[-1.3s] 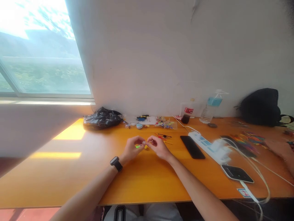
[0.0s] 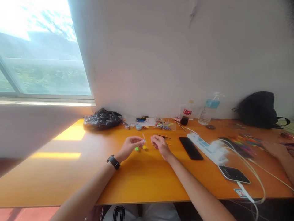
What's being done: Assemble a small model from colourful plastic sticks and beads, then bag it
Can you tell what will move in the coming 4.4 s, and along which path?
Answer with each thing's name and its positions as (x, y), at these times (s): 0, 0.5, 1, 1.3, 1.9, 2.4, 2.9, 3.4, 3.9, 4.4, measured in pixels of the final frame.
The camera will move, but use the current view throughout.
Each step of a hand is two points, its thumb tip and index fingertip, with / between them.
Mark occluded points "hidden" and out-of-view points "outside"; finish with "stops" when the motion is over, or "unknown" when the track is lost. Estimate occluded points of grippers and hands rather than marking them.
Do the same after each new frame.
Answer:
white bead: (144, 142) (146, 142) (151, 139) (158, 142) stops
white stick: (144, 140) (147, 143) (151, 138) (157, 142) stops
yellow bead: (144, 147) (144, 147) (144, 147) (144, 147) (145, 149) (143, 144) (144, 141) stops
yellow stick: hidden hidden hidden hidden hidden (162, 150) (149, 136) (147, 143) (146, 142) (143, 142)
left hand: (145, 142)/(144, 143) (145, 142)/(144, 143) (147, 148)/(146, 141) (145, 150)/(144, 147) (147, 151)/(146, 149) (143, 146)/(143, 144) (146, 144)/(145, 140) (146, 144)/(144, 142) (145, 144)/(143, 143) (143, 140)/(143, 139)
right hand: (152, 136)/(154, 145) (146, 141)/(147, 142) (151, 138)/(150, 139) (158, 140)/(158, 141) (165, 141)/(163, 141) (164, 140)/(164, 141) (153, 137)/(153, 138) (145, 143)/(147, 144) (146, 143)/(146, 144) (148, 140)/(147, 140)

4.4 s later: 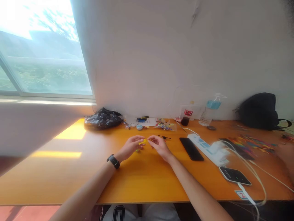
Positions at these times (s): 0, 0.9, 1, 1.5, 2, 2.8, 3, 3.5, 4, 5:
yellow bead: (144, 142) (144, 140) (142, 139) (137, 136) (137, 135) (150, 141) (154, 145) hidden hidden hidden
yellow stick: (143, 142) (144, 141) (142, 139) (138, 135) (139, 135) (148, 139) (152, 143) hidden hidden hidden
green bead: (137, 149) (137, 149) (137, 149) (137, 149) (137, 149) (137, 149) (137, 149) hidden hidden (139, 142)
green stick: (159, 149) (159, 149) (159, 149) (155, 146) (150, 148) (147, 156) (147, 156) (148, 156) (146, 142) (142, 142)
left hand: (144, 140)/(144, 139) (143, 138)/(142, 139) (141, 137)/(141, 138) (137, 134)/(137, 135) (137, 134)/(136, 133) (143, 145)/(144, 142) (141, 149)/(142, 146) (142, 146)/(142, 145) (143, 145)/(141, 142) (144, 145)/(139, 143)
right hand: (148, 141)/(148, 140) (160, 131)/(158, 140) (158, 133)/(159, 140) (157, 145)/(160, 147) (152, 148)/(154, 152) (152, 142)/(151, 141) (157, 145)/(155, 144) (147, 152)/(150, 152) (148, 144)/(149, 145) (146, 142)/(147, 144)

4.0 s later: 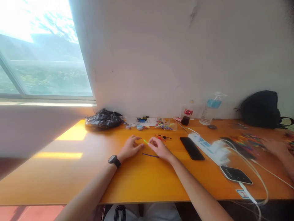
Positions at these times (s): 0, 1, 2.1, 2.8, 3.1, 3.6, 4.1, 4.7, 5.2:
green bead: hidden (139, 142) (139, 141) hidden hidden hidden (132, 143) stops
green stick: (146, 142) (142, 142) (141, 139) hidden hidden hidden (128, 142) stops
blue bead: (141, 146) (141, 146) (141, 146) (142, 145) (142, 144) (144, 144) (147, 143) (147, 143) hidden
blue stick: (150, 155) (150, 155) (150, 155) (145, 153) (143, 154) (146, 147) (149, 144) stops
left hand: (143, 145)/(142, 142) (144, 145)/(139, 143) (141, 141)/(140, 141) (142, 146)/(144, 145) (142, 145)/(143, 144) (143, 145)/(147, 142) (145, 148)/(152, 146) (145, 148)/(151, 147) (146, 146)/(150, 143)
right hand: (149, 144)/(149, 145) (146, 142)/(147, 144) (148, 144)/(148, 142) (150, 154)/(150, 154) (147, 153)/(148, 154) (146, 148)/(147, 148) (148, 144)/(150, 142) stops

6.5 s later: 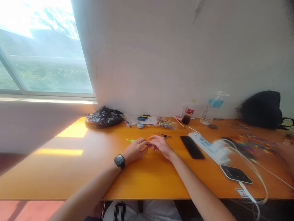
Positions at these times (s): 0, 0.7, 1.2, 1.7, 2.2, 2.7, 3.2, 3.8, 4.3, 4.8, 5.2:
yellow stick: (157, 141) (157, 141) (157, 141) (157, 141) (150, 143) (148, 147) hidden hidden (153, 144) stops
green stick: (130, 141) (130, 141) (130, 141) (130, 141) (138, 145) (143, 147) (144, 144) (144, 141) stops
blue bead: (148, 144) (147, 144) (146, 145) (140, 142) (134, 140) hidden hidden (141, 138) stops
blue stick: (150, 144) (149, 145) (148, 145) (135, 131) (138, 139) hidden hidden (140, 137) stops
red stick with bead: hidden hidden hidden (158, 136) (153, 139) (146, 143) (147, 142) stops
black stick with bead: (165, 136) (165, 136) (165, 136) (158, 137) (152, 138) (147, 141) (149, 140) (151, 140) stops
small clear plastic bag: hidden hidden hidden hidden hidden hidden hidden hidden (139, 112) (150, 116) (146, 119)
left hand: (148, 147)/(151, 146) (148, 147)/(151, 147) (147, 147)/(148, 147) (134, 133)/(135, 134) (139, 139)/(139, 138) (142, 139)/(143, 139) (145, 139)/(145, 142) (127, 117)/(127, 118) (138, 111)/(136, 112) (145, 110)/(142, 113) (140, 112)/(139, 114)
right hand: (150, 142)/(150, 140) (149, 142)/(149, 141) (148, 142)/(149, 141) (161, 134)/(162, 131) (152, 140)/(151, 141) (143, 152)/(144, 139) (148, 145)/(147, 144) (149, 145)/(149, 134) (159, 124)/(165, 113) (158, 111)/(157, 106) (154, 118)/(152, 108)

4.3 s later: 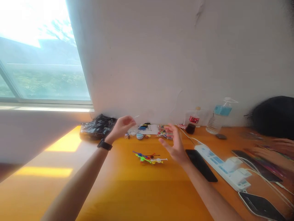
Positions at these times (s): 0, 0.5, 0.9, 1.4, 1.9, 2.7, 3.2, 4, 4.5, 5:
blue bead: (140, 155) (140, 155) (140, 155) (140, 155) (140, 155) (140, 155) (141, 144) (143, 126) (140, 131) (137, 136)
blue stick: (139, 154) (139, 154) (139, 154) (139, 154) (139, 154) (139, 154) (140, 144) (142, 127) (139, 131) (137, 136)
small clear plastic bag: (137, 123) (150, 128) (145, 132) (142, 132) (144, 132) (144, 130) (129, 128) (140, 130) stops
left hand: (136, 122)/(134, 123) (144, 122)/(141, 125) (138, 124)/(137, 125) (136, 121)/(134, 127) (146, 142)/(148, 123) (146, 139)/(148, 125) (129, 134)/(127, 126) (141, 138)/(139, 129) (145, 136)/(143, 128) (142, 139)/(146, 135)
right hand: (160, 139)/(167, 125) (159, 122)/(158, 116) (155, 131)/(152, 118) (150, 133)/(147, 120) (147, 132)/(145, 119) (146, 134)/(147, 118) unknown

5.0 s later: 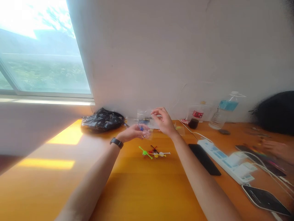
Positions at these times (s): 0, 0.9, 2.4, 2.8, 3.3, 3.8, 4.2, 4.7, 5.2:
green bead: (145, 152) (142, 144) (148, 122) (147, 133) (142, 135) (141, 137) (140, 136) stops
green stick: (146, 152) (141, 143) (149, 122) (147, 134) (142, 136) (141, 137) (140, 137) stops
blue bead: (142, 129) hidden (139, 130) (138, 132) (137, 134) (136, 136) (133, 136) stops
blue stick: (142, 129) hidden (140, 130) (141, 133) (136, 136) (135, 137) (133, 137) stops
small clear plastic bag: (144, 124) (133, 117) (144, 124) (145, 128) (142, 131) (141, 130) (139, 131) (137, 131) (137, 131)
left hand: (146, 132)/(149, 129) (139, 123)/(137, 122) (144, 131)/(147, 126) (145, 133)/(149, 129) (141, 134)/(142, 131) (139, 129)/(140, 133) (137, 130)/(138, 131) (135, 130)/(136, 131) (134, 130)/(135, 130)
right hand: (153, 114)/(152, 114) (143, 147)/(149, 146) (155, 117)/(150, 114) (153, 120)/(146, 114) (150, 127)/(150, 121) (152, 127)/(150, 121) (154, 131)/(152, 129) (155, 148)/(155, 147) (154, 146)/(153, 145)

